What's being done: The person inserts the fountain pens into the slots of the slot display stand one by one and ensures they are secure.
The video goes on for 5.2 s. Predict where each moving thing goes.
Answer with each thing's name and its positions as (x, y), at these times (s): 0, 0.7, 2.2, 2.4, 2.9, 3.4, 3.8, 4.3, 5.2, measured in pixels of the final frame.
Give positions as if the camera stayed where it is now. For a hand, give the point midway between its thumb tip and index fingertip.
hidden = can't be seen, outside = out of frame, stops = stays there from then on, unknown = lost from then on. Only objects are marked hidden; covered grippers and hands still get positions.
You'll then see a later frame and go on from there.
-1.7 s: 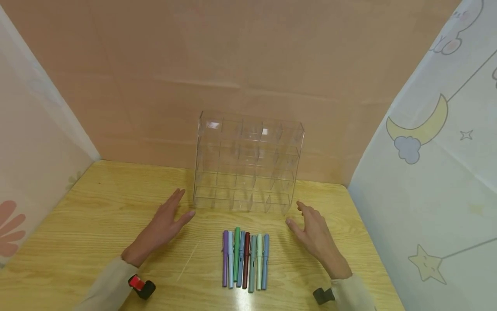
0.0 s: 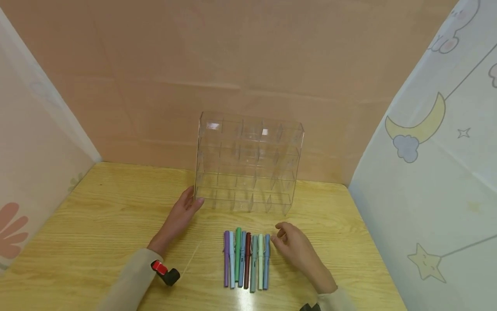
blue fountain pen: (266, 262) (266, 262) (268, 262) (269, 261) (273, 261) (278, 260) (284, 257) (284, 251) (278, 231)
right hand: (277, 235) (272, 241) (269, 243) (270, 242) (269, 241) (274, 243) (279, 239) (281, 230) (278, 216)

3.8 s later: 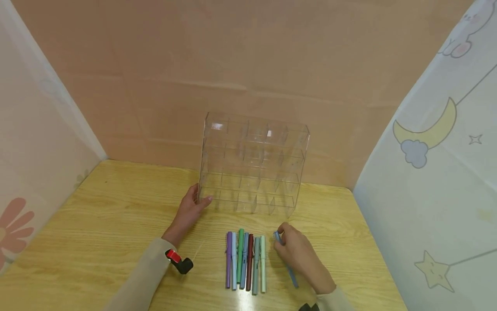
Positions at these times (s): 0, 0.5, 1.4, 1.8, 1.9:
blue fountain pen: (287, 260) (287, 254) (282, 233) (278, 224) (277, 223)
right hand: (281, 242) (284, 233) (282, 219) (281, 212) (280, 211)

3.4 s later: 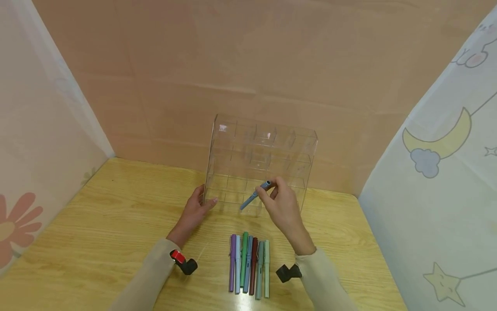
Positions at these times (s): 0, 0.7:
blue fountain pen: (256, 194) (243, 189)
right hand: (264, 188) (251, 185)

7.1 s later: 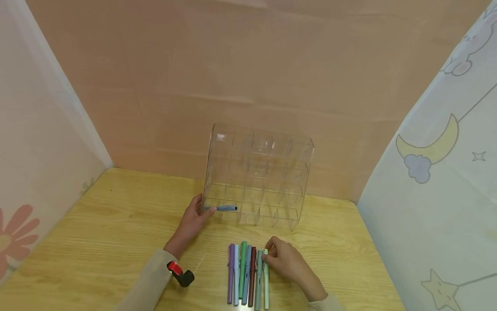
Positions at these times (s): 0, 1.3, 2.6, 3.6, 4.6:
pale mint fountain pen: (266, 279) (277, 275) (272, 239) (266, 206) (249, 207)
right hand: (267, 259) (278, 252) (285, 229) (281, 206) (262, 208)

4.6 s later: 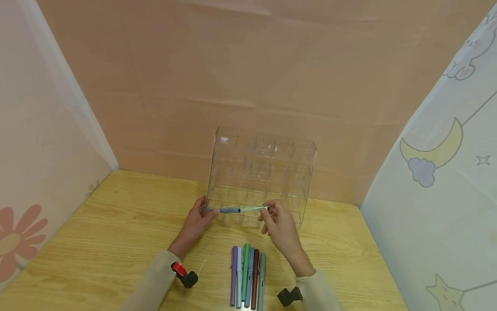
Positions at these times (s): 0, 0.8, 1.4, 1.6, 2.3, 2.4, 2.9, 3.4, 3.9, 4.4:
right hand: (265, 210) (255, 212) (255, 213) (255, 214) (261, 217) (263, 219) (269, 230) (268, 244) (265, 255) (263, 262)

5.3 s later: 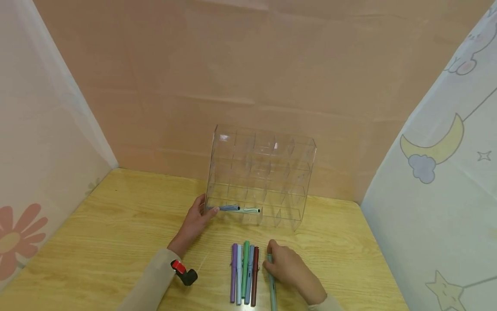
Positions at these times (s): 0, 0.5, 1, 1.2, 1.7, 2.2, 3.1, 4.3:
gray-green fountain pen: (272, 283) (274, 282) (275, 279) (277, 279) (278, 276) (280, 263) (278, 240) (281, 216)
right hand: (269, 264) (274, 261) (276, 257) (278, 257) (281, 256) (280, 248) (286, 233) (297, 217)

